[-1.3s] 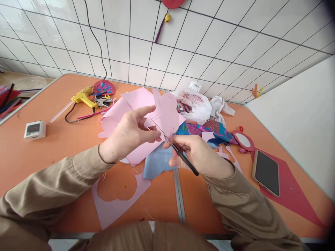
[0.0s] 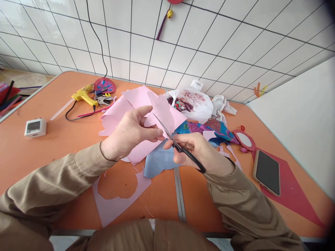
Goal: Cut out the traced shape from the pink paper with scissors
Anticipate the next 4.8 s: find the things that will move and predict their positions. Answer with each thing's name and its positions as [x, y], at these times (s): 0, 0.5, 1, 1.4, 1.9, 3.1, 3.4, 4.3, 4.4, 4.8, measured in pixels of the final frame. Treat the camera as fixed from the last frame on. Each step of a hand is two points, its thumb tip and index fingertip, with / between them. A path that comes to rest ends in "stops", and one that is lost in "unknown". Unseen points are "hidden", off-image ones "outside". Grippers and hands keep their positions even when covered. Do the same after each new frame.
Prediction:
left hand: [167, 133]/[159, 124] [167, 132]/[153, 124] [169, 132]/[159, 121] [168, 129]/[160, 106] [161, 122]/[159, 106] [163, 125]/[161, 119] [169, 130]/[154, 124] [169, 131]/[164, 116] stops

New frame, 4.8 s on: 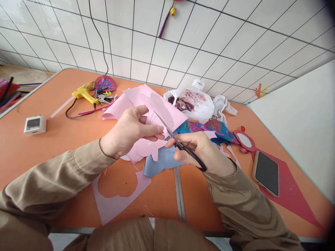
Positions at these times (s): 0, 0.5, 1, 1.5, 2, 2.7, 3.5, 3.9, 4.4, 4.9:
left hand: [169, 130]/[165, 114] [169, 128]/[164, 114] [168, 128]/[161, 114] [168, 128]/[163, 115] [165, 123]/[162, 111] [167, 124]/[161, 112] stops

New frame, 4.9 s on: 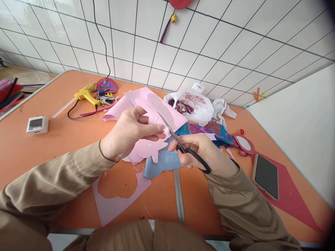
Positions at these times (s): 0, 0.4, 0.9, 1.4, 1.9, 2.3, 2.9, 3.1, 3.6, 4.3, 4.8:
left hand: [168, 126]/[162, 114] [169, 126]/[162, 114] [169, 127]/[162, 115] [171, 127]/[163, 116] [165, 123]/[160, 114] [166, 124]/[160, 116] [167, 124]/[162, 115] [168, 124]/[163, 114] [166, 125]/[162, 115] [171, 127]/[160, 120] [172, 129]/[157, 127]

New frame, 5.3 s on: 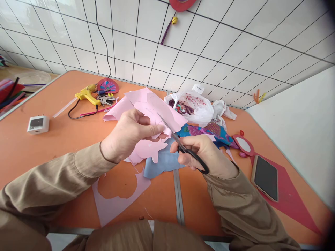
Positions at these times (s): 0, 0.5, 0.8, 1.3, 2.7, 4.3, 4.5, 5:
black-handled scissors: [180, 145] [180, 145] [181, 145] [181, 145] [179, 145] [231, 114] stops
pink paper with traced shape: [158, 115] [160, 114] [162, 114] [167, 113] [172, 112] [188, 122] stops
left hand: [167, 127]/[157, 124] [174, 127]/[160, 120] [170, 126]/[161, 116] [167, 126]/[163, 112] [163, 121]/[163, 112] [166, 110]/[168, 128] [174, 125]/[172, 130] [168, 120]/[166, 132]
right hand: [172, 160]/[175, 155] [172, 161]/[176, 156] [171, 164]/[175, 156] [171, 159]/[176, 156] [175, 168]/[172, 155] [203, 120]/[198, 109] [201, 122]/[203, 110] [204, 120]/[207, 107]

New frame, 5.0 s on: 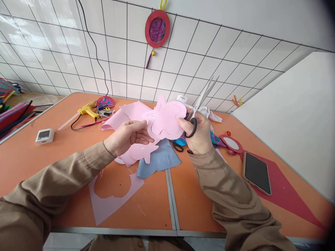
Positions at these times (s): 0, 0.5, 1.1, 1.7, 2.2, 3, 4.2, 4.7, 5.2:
black-handled scissors: [194, 112] [196, 112] [187, 115] [180, 120] [175, 123] [178, 122] [160, 141] [160, 136] [185, 119]
pink paper with traced shape: [166, 119] [169, 117] [161, 121] [155, 131] [152, 125] [152, 126] [151, 127] [154, 127] [153, 124]
left hand: [150, 120]/[151, 130] [152, 123]/[152, 134] [152, 126]/[145, 132] [146, 116]/[145, 124] [149, 123]/[146, 128] [153, 127]/[156, 125] [157, 138]/[158, 139] [159, 142]/[159, 140] [154, 133]/[150, 136]
right hand: [176, 118]/[179, 109] [178, 116]/[180, 110] [170, 120]/[172, 114] [164, 131]/[166, 123] [160, 133]/[165, 130] [161, 131]/[163, 120] [160, 138]/[149, 133] [159, 137]/[149, 128] [165, 125]/[172, 113]

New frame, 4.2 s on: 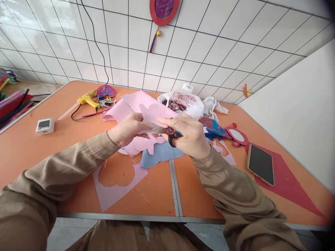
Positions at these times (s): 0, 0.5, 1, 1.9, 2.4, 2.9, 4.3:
black-handled scissors: [165, 131] [165, 126] [195, 106] [168, 125] [195, 105] [167, 125] [198, 104]
left hand: [162, 128]/[163, 129] [164, 132]/[164, 130] [159, 123]/[155, 126] [158, 119]/[162, 123] [154, 115]/[161, 126] [160, 123]/[167, 129] [161, 121]/[162, 124]
right hand: [166, 128]/[154, 123] [164, 127]/[154, 118] [173, 114]/[180, 100] [165, 132]/[157, 115] [176, 111]/[180, 100] [164, 129]/[156, 112] [176, 115]/[187, 91]

